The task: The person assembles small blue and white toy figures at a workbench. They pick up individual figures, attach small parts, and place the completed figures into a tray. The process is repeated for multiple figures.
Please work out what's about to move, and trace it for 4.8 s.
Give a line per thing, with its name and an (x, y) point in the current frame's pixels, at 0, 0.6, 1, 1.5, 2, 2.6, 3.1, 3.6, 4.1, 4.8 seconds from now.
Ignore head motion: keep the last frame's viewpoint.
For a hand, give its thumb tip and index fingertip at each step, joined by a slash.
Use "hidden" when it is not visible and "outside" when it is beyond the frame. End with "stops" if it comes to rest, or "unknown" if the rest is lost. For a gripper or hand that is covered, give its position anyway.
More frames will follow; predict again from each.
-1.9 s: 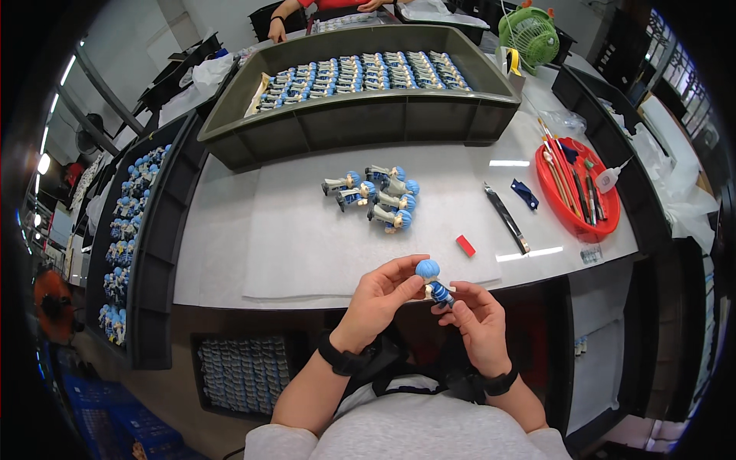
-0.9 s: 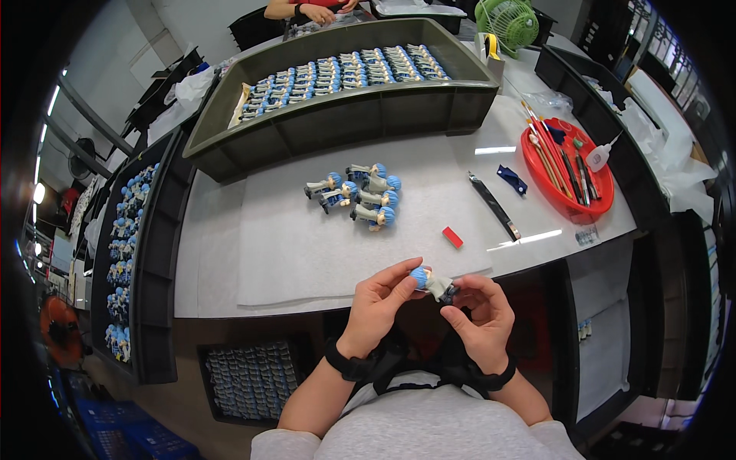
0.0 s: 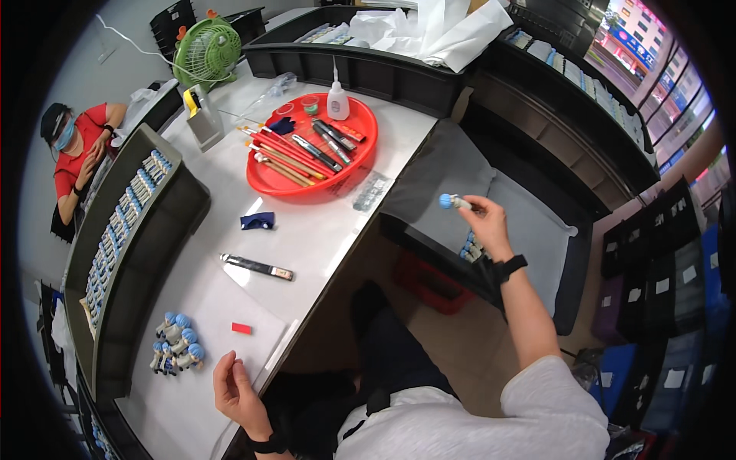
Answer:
blue-haired toy figure: (455, 202) (485, 223) stops
blue-haired toy figure: (190, 356) (190, 356) (190, 356) (193, 353) (256, 391) (259, 384) (264, 386) (283, 368) (477, 201) (489, 219)
left hand: (236, 366)/(230, 354) (242, 368)/(237, 358) (254, 363)/(247, 352) (207, 357)/(194, 342) (244, 389)/(242, 369) (254, 395)/(241, 373) (257, 389)/(260, 368) (286, 387)/(267, 367) (314, 374)/(307, 358) (294, 378)/(288, 365)
right hand: (462, 209)/(464, 200) (485, 231)/(490, 227) (491, 205)/(495, 197) (370, 259)/(364, 246) (275, 390)/(265, 382) (286, 391)/(269, 357) (283, 402)/(266, 362) (301, 370)/(288, 351) (479, 207)/(483, 201) (489, 217)/(493, 216)

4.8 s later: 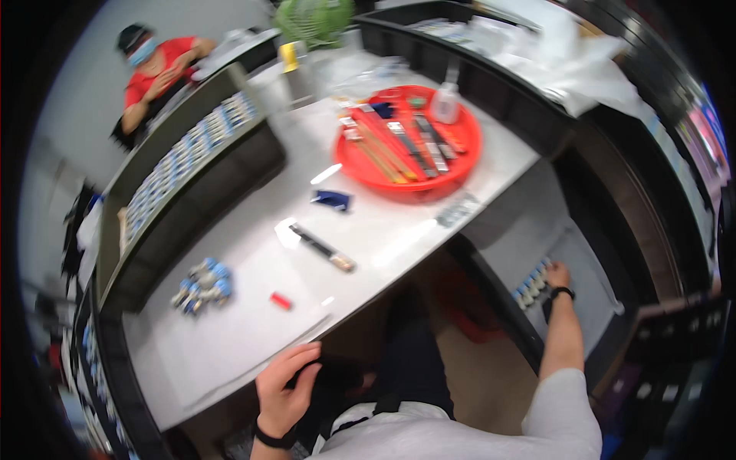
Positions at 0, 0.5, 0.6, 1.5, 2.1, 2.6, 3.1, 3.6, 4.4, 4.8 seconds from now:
blue-haired toy figure: (547, 267) (542, 273) (541, 274) (516, 300) stops
blue-haired toy figure: (215, 292) (217, 285) (217, 284) (263, 367) (264, 366) (252, 354) (277, 338) (282, 342) stops
small red and grey block: (281, 301) (281, 301) (281, 301) (281, 301) (281, 301) (281, 301) (287, 291) (275, 320) (273, 312) (273, 314)
left hand: (316, 366)/(316, 353) (241, 302)/(237, 284) (232, 291)/(229, 278) (254, 364)/(257, 339) (268, 367)/(265, 341) (270, 365)/(253, 352) (307, 351)/(285, 335) stops
right hand: (549, 265)/(552, 265) (562, 218)/(564, 213) (556, 208)/(554, 200) (294, 372)/(287, 346) (294, 383)/(288, 344) (313, 336)/(297, 314) (300, 298)/(287, 282) (286, 320)/(284, 315) (285, 307)/(285, 306) (288, 311)/(288, 309)

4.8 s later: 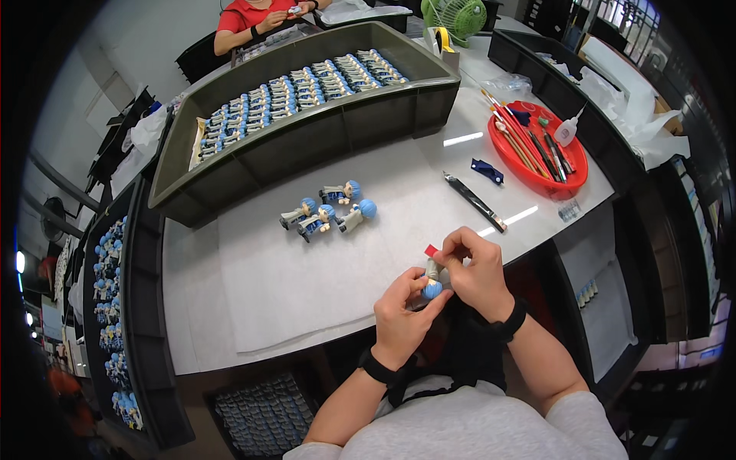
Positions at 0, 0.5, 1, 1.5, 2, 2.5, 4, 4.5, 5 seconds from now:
blue-haired toy figure: (434, 279) (430, 279) (431, 282) (429, 278) (430, 282) (402, 297) (570, 295) (594, 264) (599, 287)
small red and grey block: (432, 252) (430, 254) (430, 256) (430, 250) (452, 227) (446, 221) stops
left hand: (443, 295)/(428, 279) (440, 291)/(425, 272) (442, 293)/(428, 279) (442, 293)/(427, 277) (442, 292)/(426, 280) (397, 300)/(393, 268) (501, 302)/(513, 277) (497, 290)/(499, 265) (424, 269)/(428, 258)
right hand: (443, 253)/(448, 251) (439, 255)/(450, 254) (436, 258)/(449, 258) (435, 252)/(449, 255) (453, 232)/(469, 234) (449, 262)/(427, 268) (522, 306)/(515, 290) (564, 279)/(568, 270) (595, 292)/(598, 292)

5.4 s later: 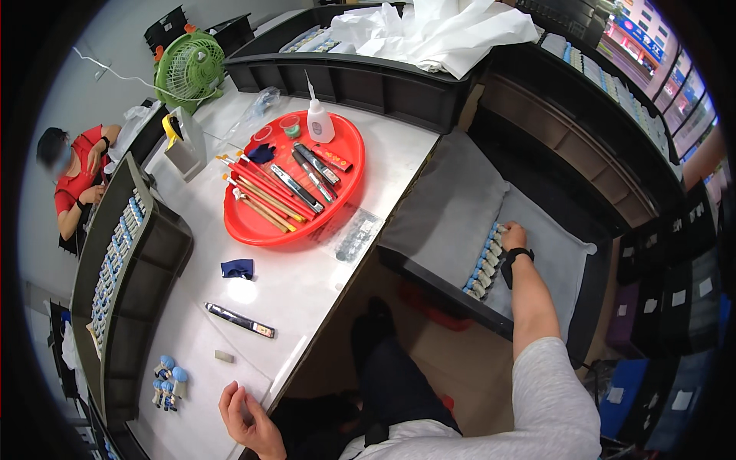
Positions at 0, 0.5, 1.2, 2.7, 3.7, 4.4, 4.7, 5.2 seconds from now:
blue-haired toy figure: (179, 382) (179, 382) (177, 372) (213, 414) (213, 416) (217, 402) (391, 230) (508, 223)
left hand: (247, 400)/(240, 391) (254, 393)/(247, 384) (190, 367)/(186, 353) (215, 414)/(202, 395) (212, 414)/(203, 396) (211, 418)/(192, 400) (206, 421)/(195, 407) (207, 423)/(199, 411)
right hand: (503, 230)/(505, 227) (503, 225)/(512, 212) (375, 283)/(369, 261) (241, 421)/(219, 391) (235, 421)/(219, 390) (234, 398)/(220, 380) (404, 240)/(404, 219) (512, 224)/(516, 219)

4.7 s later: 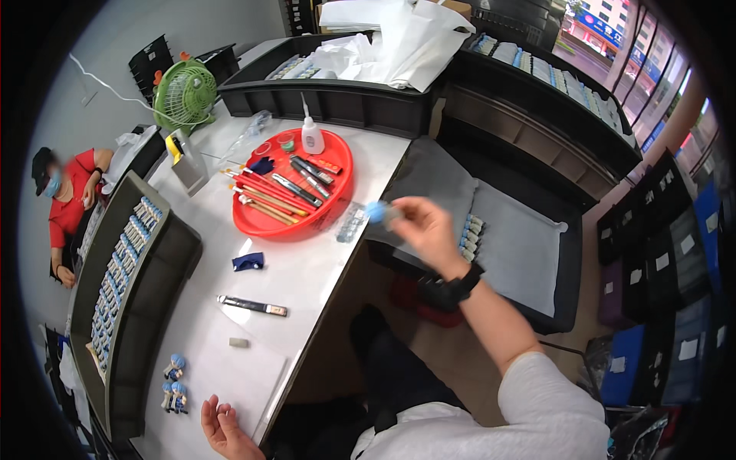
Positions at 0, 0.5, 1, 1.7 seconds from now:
blue-haired toy figure: (384, 213) (485, 217) (478, 219) hidden
left hand: (220, 415)/(208, 402) (220, 419)/(211, 408) (223, 422)/(214, 410) (209, 394)/(199, 381)
right hand: (395, 224)/(394, 206) (489, 218)/(492, 213) (483, 219)/(480, 213) (433, 185)/(427, 172)

